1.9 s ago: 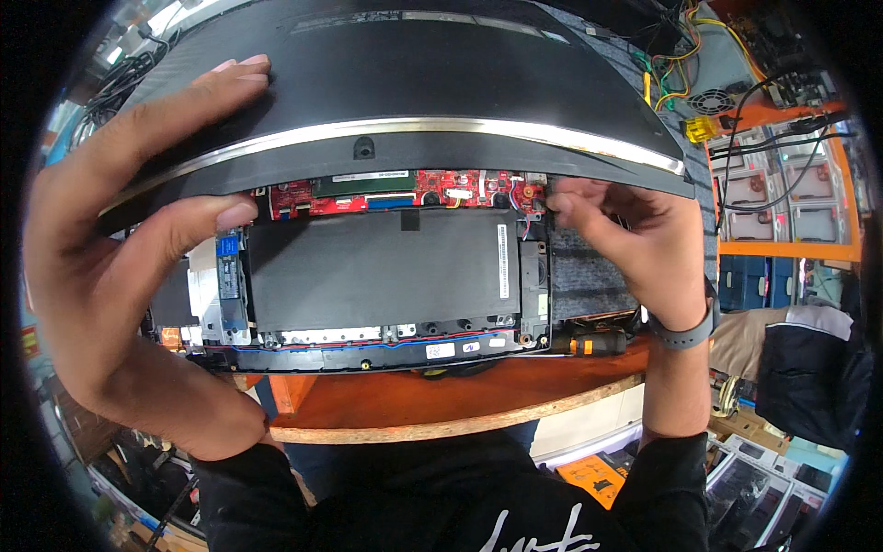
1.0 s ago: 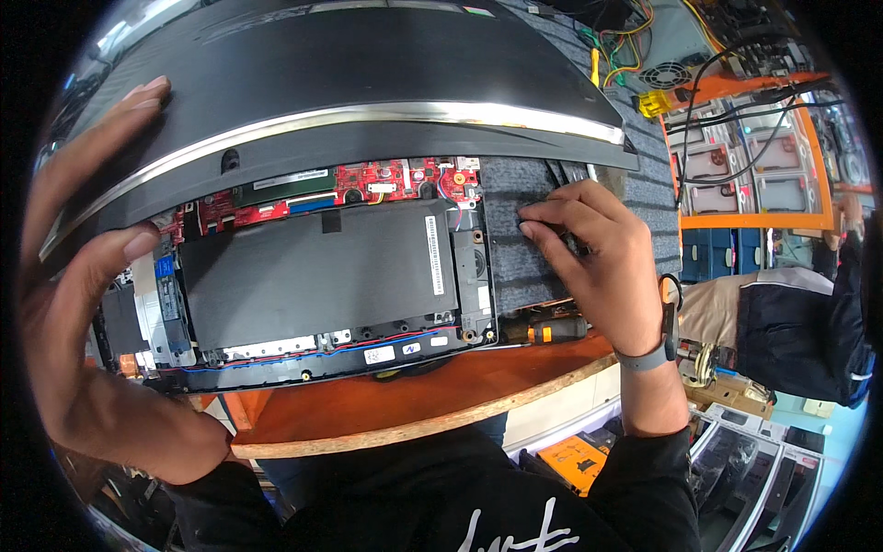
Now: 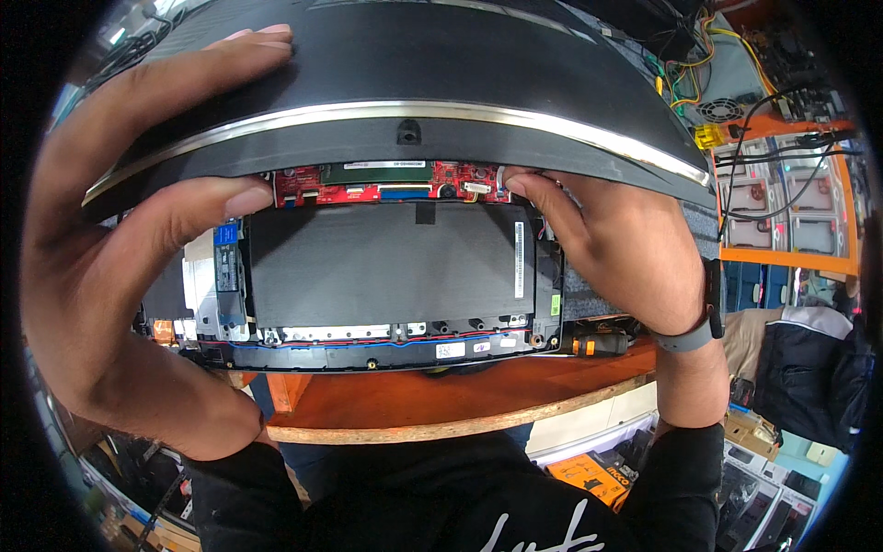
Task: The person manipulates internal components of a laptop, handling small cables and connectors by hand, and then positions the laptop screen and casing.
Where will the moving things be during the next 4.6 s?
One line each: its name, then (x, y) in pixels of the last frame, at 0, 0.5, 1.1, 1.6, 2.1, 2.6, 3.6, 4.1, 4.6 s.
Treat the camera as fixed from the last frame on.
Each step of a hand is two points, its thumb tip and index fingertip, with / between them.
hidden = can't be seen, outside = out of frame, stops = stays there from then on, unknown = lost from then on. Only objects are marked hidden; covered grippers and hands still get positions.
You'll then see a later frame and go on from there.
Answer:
right hand: (523, 193)/(534, 169) (536, 223)/(536, 204) (536, 214)/(534, 197) (525, 209)/(524, 181) (524, 210)/(520, 186) (531, 210)/(530, 181) (537, 205)/(535, 177) (546, 196)/(551, 180) (547, 199)/(559, 193)

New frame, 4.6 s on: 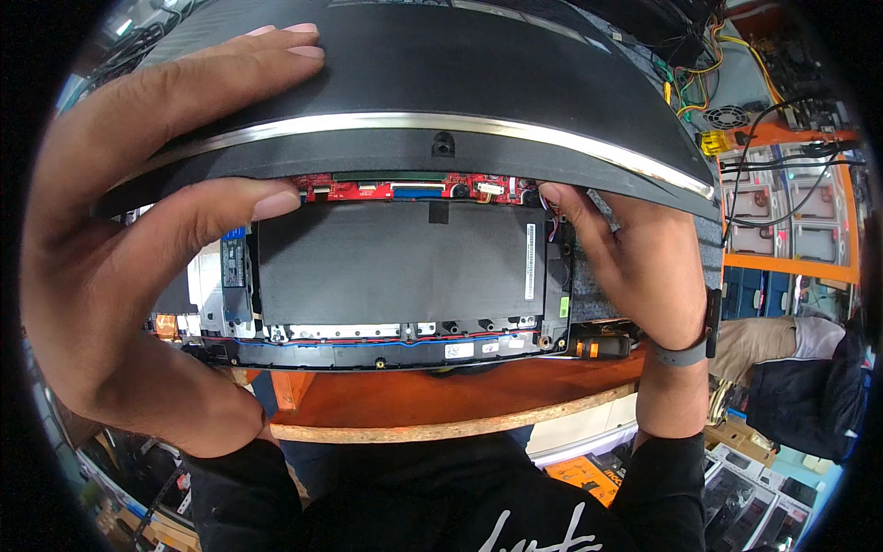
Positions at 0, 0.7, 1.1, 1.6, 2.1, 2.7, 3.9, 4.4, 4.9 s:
black laptop bottom cover with silver trim: (428, 69) (436, 54) (400, 69) (438, 85) (274, 78) (265, 79) (689, 174) (687, 178) hidden
thin white ribbon cable: (512, 185) (512, 185) (512, 185) (512, 185) (512, 185) (525, 146) (517, 167) stops
left hand: (214, 191)/(253, 69) (278, 173)/(336, 100) (290, 166)/(319, 53) (216, 193)/(283, 78) (185, 199)/(236, 95) (192, 212)/(244, 106) (213, 266)/(259, 169) (219, 277)/(265, 178) unknown
right hand: (560, 201)/(570, 196) (592, 215)/(591, 200) (592, 220)/(591, 204) (564, 222)/(561, 198) (553, 198)/(549, 160) (543, 182)/(550, 129) (544, 179)/(542, 162) (538, 186)/(541, 165) (540, 188)/(543, 167)

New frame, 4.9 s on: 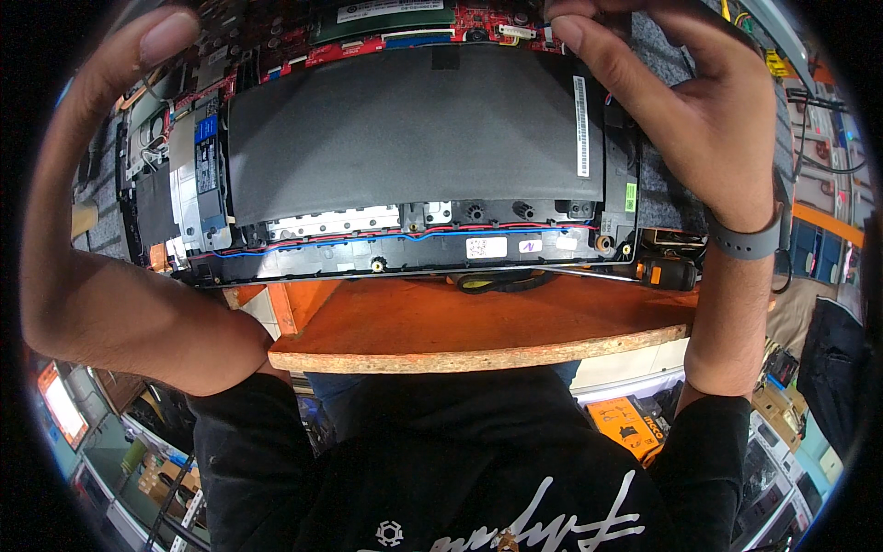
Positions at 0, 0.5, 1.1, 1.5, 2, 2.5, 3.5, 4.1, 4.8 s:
right hand: (580, 30)/(581, 10) (583, 32)/(584, 15) (583, 32)/(585, 13) (582, 33)/(587, 12) (603, 32)/(605, 21) (589, 26)/(600, 24) (755, 152)/(762, 101) (725, 76)/outside (728, 70)/outside

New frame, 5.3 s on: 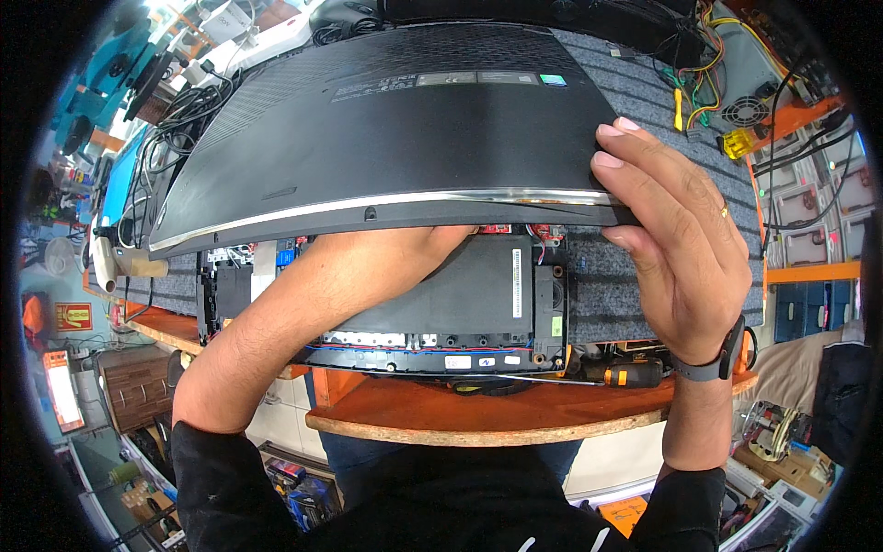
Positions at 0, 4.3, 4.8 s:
black laptop bottom cover with silver trim: (400, 132) (451, 143) (405, 136)
left hand: (470, 223)/(464, 205) (288, 182)/(299, 124) unknown
right hand: (611, 225)/(607, 164) (635, 152)/(636, 97) (604, 235)/(612, 221)

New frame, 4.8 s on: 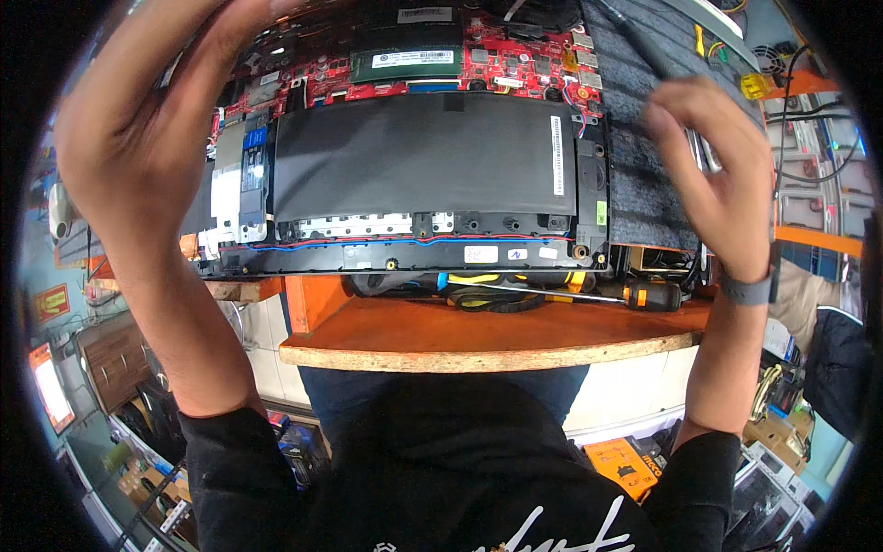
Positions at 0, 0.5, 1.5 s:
right hand: (655, 121)/(660, 110) (567, 51)/(558, 24) (564, 109)/(571, 87)

